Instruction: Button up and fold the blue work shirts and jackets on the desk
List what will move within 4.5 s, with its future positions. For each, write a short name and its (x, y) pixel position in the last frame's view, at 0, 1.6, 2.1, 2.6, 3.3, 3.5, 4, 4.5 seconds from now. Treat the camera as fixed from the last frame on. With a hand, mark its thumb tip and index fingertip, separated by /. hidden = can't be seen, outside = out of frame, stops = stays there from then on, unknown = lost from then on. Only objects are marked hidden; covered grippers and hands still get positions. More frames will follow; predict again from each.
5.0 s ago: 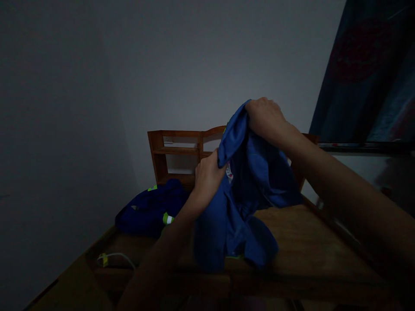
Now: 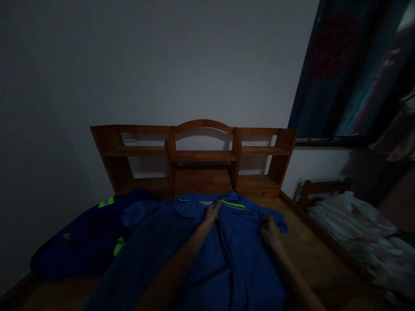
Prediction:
blue short-sleeved work shirt: (211, 251) (220, 265) (213, 261) (220, 263) (218, 252) (216, 248) (221, 248) (226, 256)
left hand: (222, 200)/(223, 209) (191, 204)/(195, 202) (188, 191)/(189, 190) (190, 208)/(191, 193) (207, 207)/(206, 195) (210, 213)/(207, 197) (212, 218)/(210, 199) (217, 205)/(215, 205)

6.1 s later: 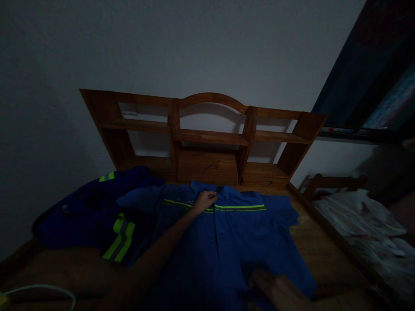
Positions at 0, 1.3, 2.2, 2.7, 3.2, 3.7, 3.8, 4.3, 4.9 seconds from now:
right hand: (252, 282)/(244, 272) (221, 201)/(218, 198) (219, 203)/(219, 203) (220, 203)/(220, 202) stops

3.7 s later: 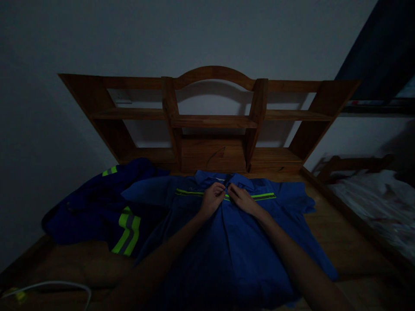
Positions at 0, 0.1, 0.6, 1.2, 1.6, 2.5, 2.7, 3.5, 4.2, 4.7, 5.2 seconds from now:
blue short-sleeved work shirt: (230, 238) (230, 238) (229, 236) (229, 237) (229, 238) (229, 237) (230, 237) (226, 227) (223, 217) (225, 222) (223, 219)
left hand: (225, 194)/(225, 189) (225, 194)/(226, 189) (226, 192)/(226, 193) (226, 195)/(225, 193) (226, 195)/(225, 193) (229, 196)/(225, 195) (227, 195)/(226, 194) (181, 180)/(179, 177) (181, 163)/(179, 157) (220, 195)/(220, 193) (220, 197)/(218, 197)

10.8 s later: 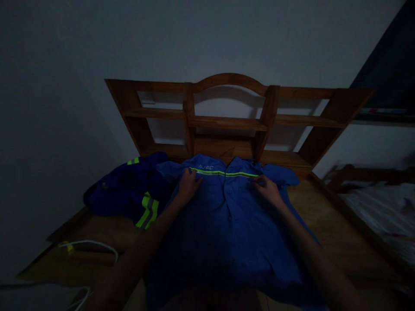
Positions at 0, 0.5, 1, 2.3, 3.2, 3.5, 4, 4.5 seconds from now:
left hand: (203, 178)/(198, 173) (189, 181)/(185, 179) (194, 165)/(189, 158) (231, 199)/(228, 197) (231, 193)/(232, 196) (233, 196)/(229, 194) stops

